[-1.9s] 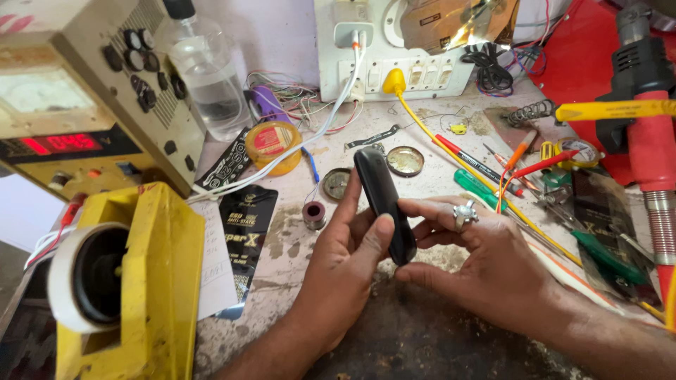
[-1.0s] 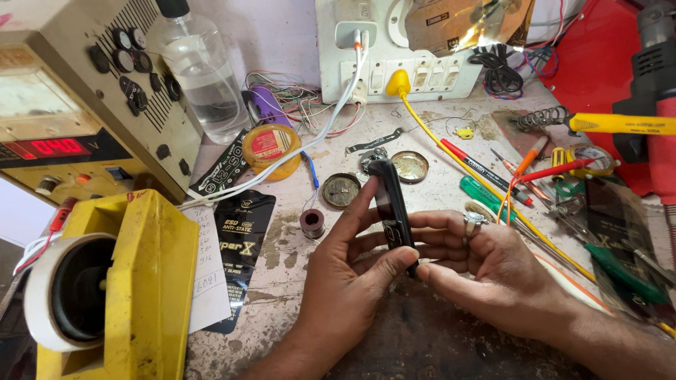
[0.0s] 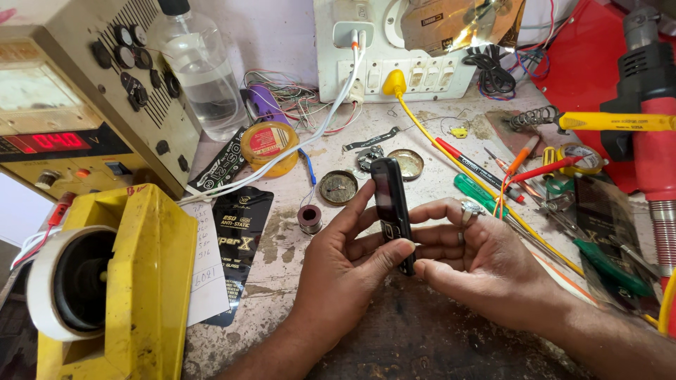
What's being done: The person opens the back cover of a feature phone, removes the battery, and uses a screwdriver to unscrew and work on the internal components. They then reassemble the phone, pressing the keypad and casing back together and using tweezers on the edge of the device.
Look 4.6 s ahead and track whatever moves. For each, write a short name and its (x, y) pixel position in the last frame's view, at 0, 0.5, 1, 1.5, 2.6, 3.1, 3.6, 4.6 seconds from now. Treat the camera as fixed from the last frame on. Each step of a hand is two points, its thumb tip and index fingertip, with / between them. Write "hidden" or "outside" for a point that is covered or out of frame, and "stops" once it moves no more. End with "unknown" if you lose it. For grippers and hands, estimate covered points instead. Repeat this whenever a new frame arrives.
black feature phone: (393, 214) (389, 217) (385, 216) (389, 214) (391, 221) (382, 226) (378, 243) (377, 239)
black phone back cover: (401, 214) (398, 217) (396, 216) (393, 214) (397, 221) (388, 225) (387, 242) (419, 233)
left hand: (406, 249)/(371, 179) (415, 255)/(367, 188) (415, 249)/(374, 187) (408, 244)/(373, 182) (413, 265)/(342, 178) (397, 262)/(346, 178) (386, 264)/(351, 186) (364, 250)/(375, 187)
right hand: (423, 268)/(405, 221) (423, 274)/(407, 207) (419, 270)/(401, 213) (430, 270)/(410, 220) (423, 293)/(428, 186) (419, 291)/(404, 199) (423, 297)/(407, 215) (445, 235)/(445, 209)

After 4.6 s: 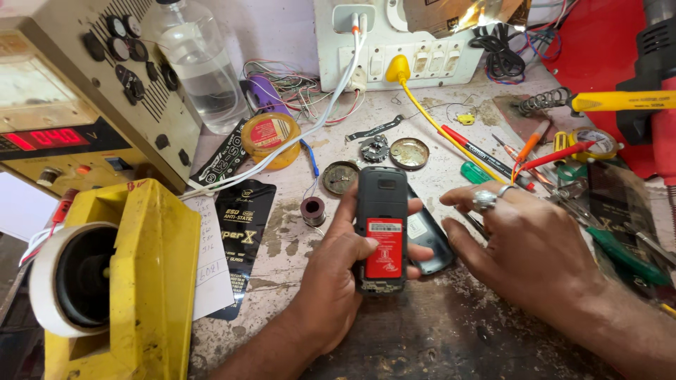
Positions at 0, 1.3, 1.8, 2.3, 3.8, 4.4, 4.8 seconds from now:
black feature phone: (382, 230) (392, 235) (380, 231) (416, 237) (412, 238) (414, 239) (427, 232)
red phone battery: (384, 248) (415, 256) (415, 241) (438, 249) stops
small red SIM card: hidden (385, 248) (370, 235) (403, 234) (399, 237) (397, 238) (413, 234)
left hand: (369, 242)/(380, 177) (370, 227)/(405, 202) (357, 217)/(381, 196) (404, 233)/(418, 200) (403, 237)/(414, 209) (403, 238)/(414, 205) (421, 241)/(416, 181)
right hand: (452, 225)/(451, 198) (433, 272)/(448, 245) (425, 235)/(423, 213) (448, 221)/(431, 183) (448, 232)/(435, 192) (444, 232)/(429, 186) (458, 215)/(446, 171)

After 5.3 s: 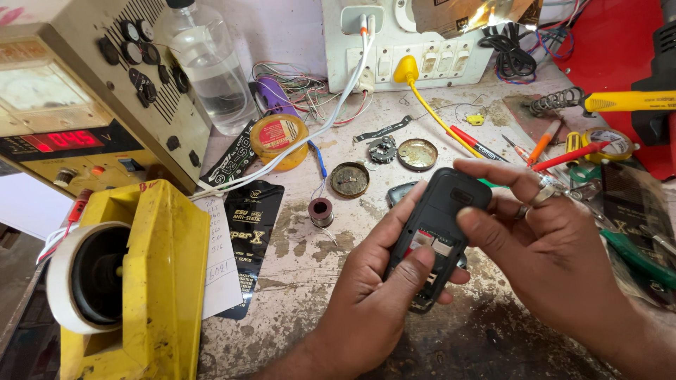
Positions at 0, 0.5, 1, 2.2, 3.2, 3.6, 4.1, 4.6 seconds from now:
black feature phone: (437, 236) (449, 242) (404, 233) (373, 208) (343, 188) (349, 188) (361, 192) (385, 199)
small red SIM card: (423, 240) (429, 254) (394, 230) (362, 209) (335, 189) (340, 189) (352, 193) (376, 202)
metal tweezers: hidden (508, 252) (508, 252) (560, 149) (517, 234) (511, 170) (513, 173) (488, 118)
left hand: (430, 248)/(425, 186) (438, 265)/(442, 207) (396, 238)/(400, 193) (364, 220)/(360, 172) (337, 199)/(329, 156) (343, 198)/(339, 155) (355, 202)/(351, 159) (379, 208)/(380, 174)
right hand: (472, 226)/(461, 177) (455, 253)/(472, 200) (531, 169)/(536, 161) (541, 152)/(528, 145) (480, 252)/(470, 245) (518, 187)/(515, 172) (514, 189)/(518, 172) (478, 134)/(496, 113)

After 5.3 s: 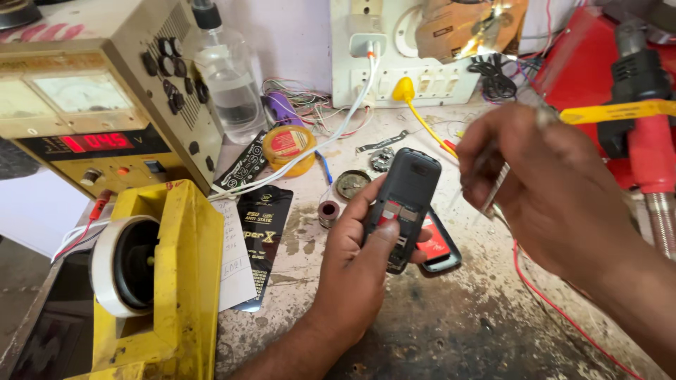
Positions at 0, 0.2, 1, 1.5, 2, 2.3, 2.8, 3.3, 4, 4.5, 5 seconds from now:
black feature phone: (401, 209) (405, 210) (431, 218) (430, 222) (427, 215) (400, 208) (400, 211) (357, 194) (393, 228) (411, 221) (420, 270)
black phone back cover: (437, 241) (437, 241) (437, 241) (437, 241) (437, 241) (437, 241) (437, 241) (437, 241) (443, 210) (437, 206) (437, 206)
red phone battery: (433, 243) (433, 243) (433, 243) (433, 243) (433, 243) (433, 243) (433, 243) (433, 243) (447, 212) (453, 212) (453, 212)
small red SIM card: (391, 211) (394, 212) (414, 226) (414, 228) (409, 236) (406, 237) (402, 238) (430, 230) (446, 220) (462, 211) (462, 211)
metal tweezers: hidden (487, 164) (502, 240) (503, 241) (512, 190) (520, 260) (470, 264) (490, 214) (463, 210) (516, 156) (498, 156)
left hand: (393, 222)/(393, 177) (400, 221)/(396, 179) (420, 235)/(423, 182) (419, 234)/(421, 184) (415, 234)/(413, 178) (392, 221)/(393, 173) (376, 235)/(390, 178) (339, 198)/(348, 167) (366, 227)/(385, 202) (379, 213)/(404, 192) (414, 273)/(414, 242)
right hand: (511, 119)/(475, 156) (491, 191)/(488, 169) (467, 254)/(489, 231) (464, 262)/(476, 235) (488, 225)/(508, 192) (460, 229)/(455, 197) (413, 257)/(421, 236) (433, 227)/(438, 217) (434, 235)/(452, 201) (496, 152)/(475, 141) (486, 177)/(492, 135)

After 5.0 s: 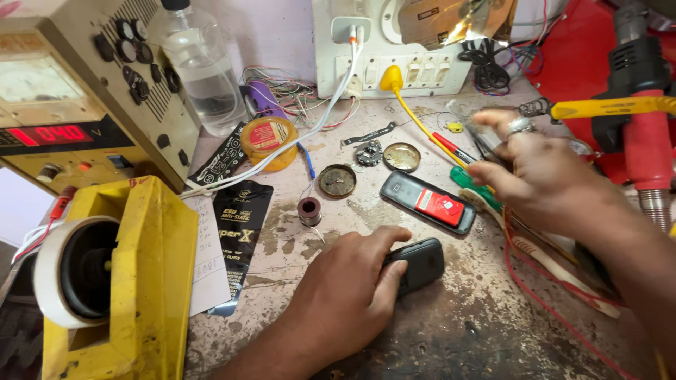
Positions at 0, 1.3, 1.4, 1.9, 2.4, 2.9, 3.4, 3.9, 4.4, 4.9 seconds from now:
black feature phone: (407, 267) (396, 264) (397, 263) (404, 266) (415, 279) stops
metal tweezers: (486, 151) (426, 171) stops
copper-coloured precision screwdriver: hidden (479, 138) (474, 137) (447, 167) (432, 219) (432, 219) (428, 207) (421, 206) (434, 208) (433, 221)
left hand: (401, 270)/(401, 238) (399, 301)/(396, 211) (395, 297)/(402, 207) (407, 304)/(393, 198) (419, 320)/(395, 198) (415, 318)/(394, 199) (415, 315)/(394, 200) (415, 314)/(392, 202) (415, 313)/(393, 197) (411, 280)/(396, 197)
right hand: (477, 171)/(483, 127) (482, 149)/(478, 120) (477, 142)/(472, 117) (471, 196)/(464, 182) (450, 198)/(462, 190) (453, 198)/(476, 168) (412, 237)/(447, 173) (415, 242)/(423, 182) (440, 234)/(452, 181) (433, 239)/(460, 195)

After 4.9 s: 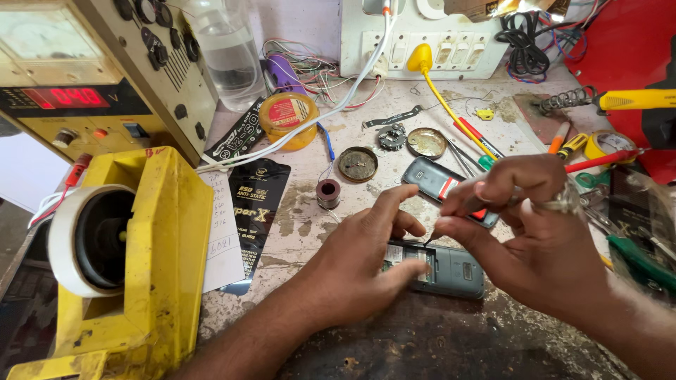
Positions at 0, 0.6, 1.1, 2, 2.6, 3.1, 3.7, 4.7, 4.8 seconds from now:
black feature phone: (431, 269) (434, 272) (433, 271) (432, 273) (430, 270) (422, 244) stops
copper-coloured precision screwdriver: (454, 211) (448, 209) (456, 208) (442, 204) (450, 205) (454, 220) (452, 229) (453, 213) (438, 224)
left hand: (425, 271)/(415, 184) (404, 248)/(419, 193) (404, 247)/(421, 194) (418, 251)/(420, 238) (411, 302)/(422, 198) (410, 282)/(413, 187) (409, 282)/(411, 190) (413, 273)/(413, 252) (411, 276)/(410, 254)
right hand: (452, 230)/(485, 186) (452, 229)/(471, 176) (446, 231)/(473, 173) (445, 245)/(462, 177) (440, 227)/(480, 160) (452, 253)/(483, 181) (433, 265)/(482, 199) (436, 239)/(480, 181) (443, 243)/(464, 185)

